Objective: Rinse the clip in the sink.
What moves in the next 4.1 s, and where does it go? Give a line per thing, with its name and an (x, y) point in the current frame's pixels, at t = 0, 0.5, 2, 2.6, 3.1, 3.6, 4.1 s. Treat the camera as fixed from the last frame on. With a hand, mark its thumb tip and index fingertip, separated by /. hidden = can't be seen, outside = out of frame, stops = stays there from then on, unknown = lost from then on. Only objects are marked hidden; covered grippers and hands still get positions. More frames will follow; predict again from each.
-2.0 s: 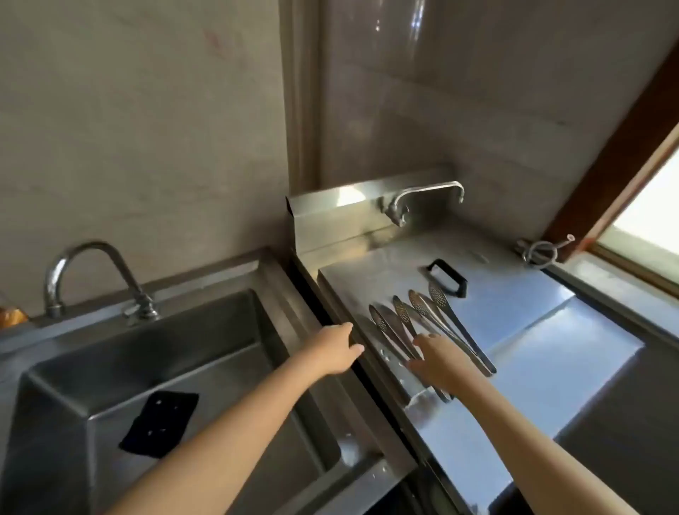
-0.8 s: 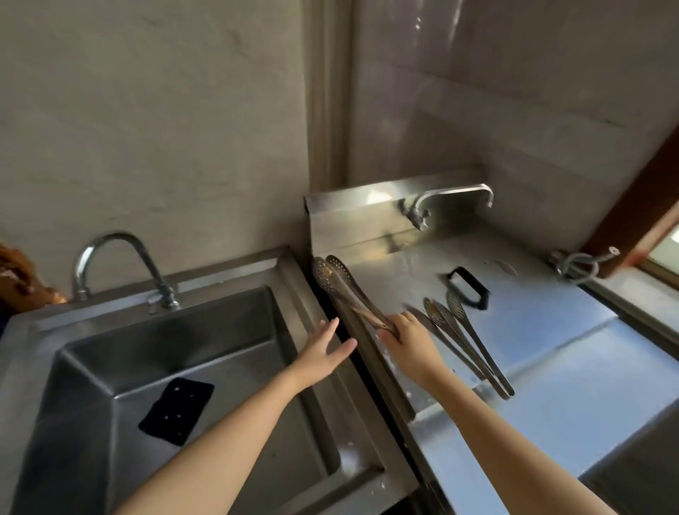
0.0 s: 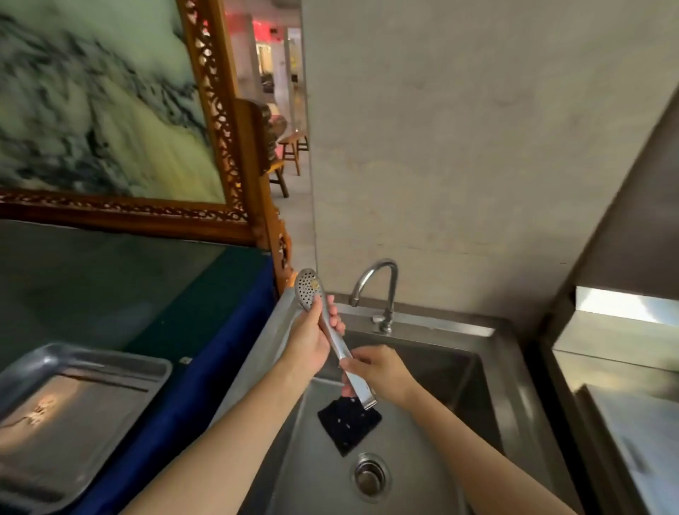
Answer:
perforated steel tongs: (334, 340) (302, 349) (341, 378) (343, 380) (340, 383) (341, 382) (343, 368)
left hand: (319, 294)/(333, 298) (297, 301)/(309, 317) (352, 347)/(353, 358) (349, 339)/(359, 357) (345, 343)/(360, 363) (345, 344)/(357, 358) (342, 327)/(363, 345)
right hand: (343, 360)/(348, 378) (354, 339)/(356, 351) (380, 329)/(376, 321) (353, 337)/(354, 340) (353, 340)/(360, 344) (373, 328)/(366, 335) (345, 327)/(349, 329)

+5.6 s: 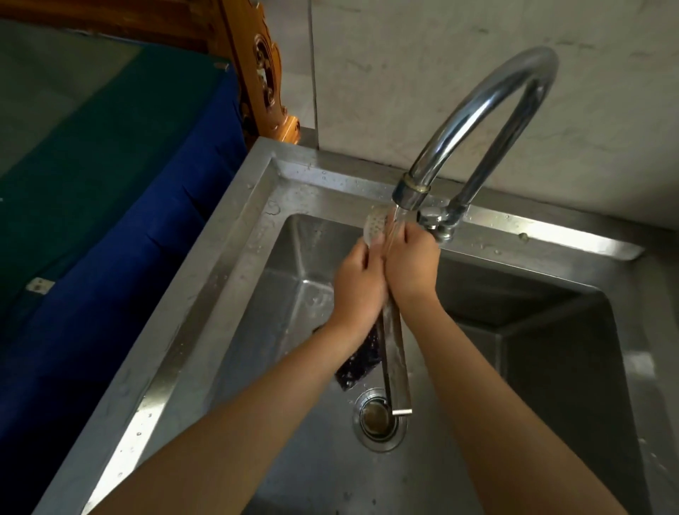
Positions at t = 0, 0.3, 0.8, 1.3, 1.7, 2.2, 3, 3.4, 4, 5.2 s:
perforated steel tongs: (390, 316) (364, 327) (396, 332) (378, 322) (376, 304) (386, 261) (389, 246) (398, 276) (412, 312) (406, 342)
left hand: (379, 232)/(398, 249) (391, 208)/(396, 243) (388, 242)/(413, 254) (382, 207)/(402, 240) (370, 231)/(392, 254) (389, 271)/(397, 303) (377, 253)/(392, 278) (384, 212)/(373, 195) (363, 220)/(379, 228) (392, 255)/(400, 255)
right hand: (392, 210)/(385, 246) (395, 235)/(384, 271) (406, 210)/(397, 249) (395, 240)/(379, 277) (386, 246)/(370, 281) (402, 206)/(393, 236) (389, 239)/(389, 262) (368, 324)/(381, 318) (410, 283)/(401, 309) (400, 305)/(395, 338)

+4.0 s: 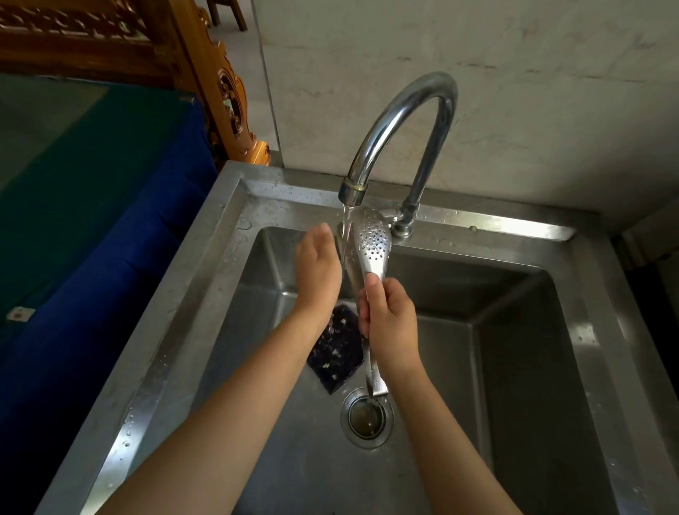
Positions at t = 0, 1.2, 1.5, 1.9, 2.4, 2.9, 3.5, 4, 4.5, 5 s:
perforated steel tongs: (373, 299) (372, 327) (368, 321) (378, 323) (334, 312) (333, 319) (336, 272) (338, 282) (349, 251) (346, 269)
left hand: (324, 223)/(340, 230) (352, 252)/(360, 251) (348, 245)/(353, 245) (353, 236)/(365, 256) (335, 205)/(352, 232) (334, 207)/(346, 224) (336, 201)/(345, 222) (331, 199)/(342, 223) (335, 204)/(349, 229) (344, 227)/(351, 239)
right hand: (369, 274)/(364, 297) (363, 295)/(362, 326) (359, 295)/(365, 319) (360, 214)/(357, 248) (346, 224)/(341, 258) (344, 225)/(336, 257) (346, 219)/(337, 245) (344, 218)/(336, 248) (347, 258)/(356, 290) (346, 283)/(352, 286)

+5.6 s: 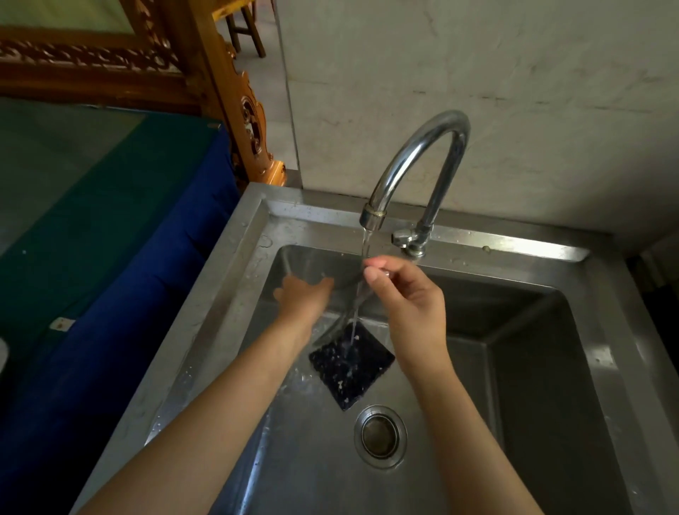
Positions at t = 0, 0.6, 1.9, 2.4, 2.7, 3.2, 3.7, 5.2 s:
perforated steel tongs: (337, 297) (352, 311) (354, 239) (349, 210) (350, 230) (366, 207) (375, 199) (357, 277)
left hand: (333, 273)/(307, 277) (357, 282)/(369, 287) (368, 242)/(384, 241) (367, 225)/(399, 233) (358, 237)/(378, 241) (366, 238)/(393, 231) (369, 237)/(389, 229) (340, 274)/(347, 279)
right hand: (365, 270)/(364, 262) (351, 220)/(344, 219) (378, 248)/(361, 253) (373, 229)/(358, 232) (361, 246)/(360, 230) (366, 237)/(369, 219) (369, 241)/(383, 213) (373, 235)/(347, 232)

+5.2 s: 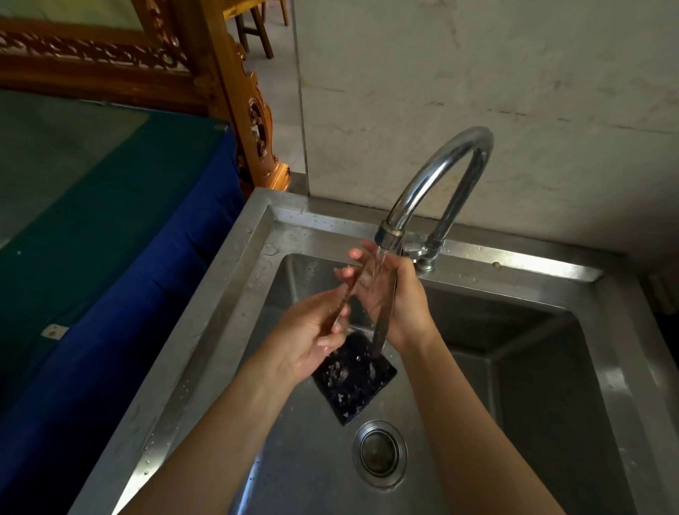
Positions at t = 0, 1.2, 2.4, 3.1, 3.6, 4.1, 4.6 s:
perforated steel tongs: (366, 294) (403, 269) (387, 286) (413, 341) (447, 454) (462, 479) (465, 491)
left hand: (349, 291)/(356, 296) (389, 305)/(389, 313) (369, 270)/(394, 185) (388, 255)/(394, 267) (382, 408)/(379, 400) (363, 499)/(341, 454) (383, 497)/(370, 482)
right hand: (383, 250)/(357, 246) (471, 220)/(399, 240) (385, 307)/(388, 340) (411, 365)/(408, 377) (451, 480)/(449, 466) (458, 497)/(472, 483) (451, 491)/(477, 474)

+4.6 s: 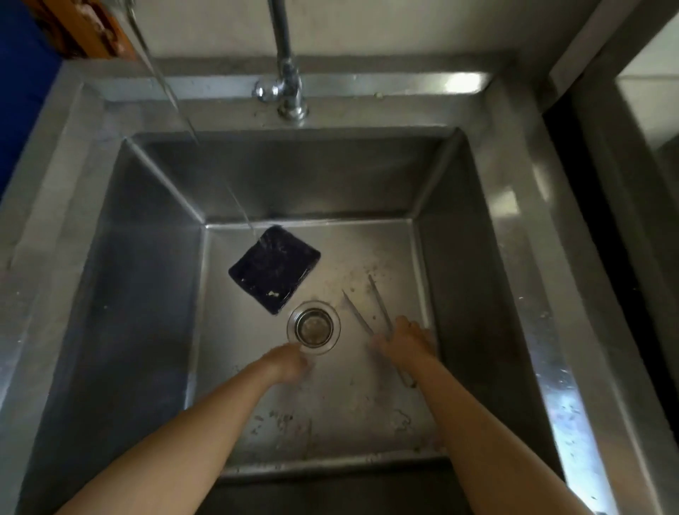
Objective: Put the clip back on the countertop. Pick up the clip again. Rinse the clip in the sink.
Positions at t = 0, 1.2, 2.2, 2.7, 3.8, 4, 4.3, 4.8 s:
perforated steel tongs: (383, 331) hidden hidden outside hidden hidden hidden hidden
perforated steel tongs: hidden outside outside outside (190, 196) (196, 195) (192, 204) (189, 202)
left hand: (313, 360)/(305, 354) outside outside unknown
right hand: (373, 336)/(399, 318) outside outside outside (170, 119)/(168, 111) (173, 106)/(185, 127) (182, 98)/(178, 121) (169, 92)/(159, 108)

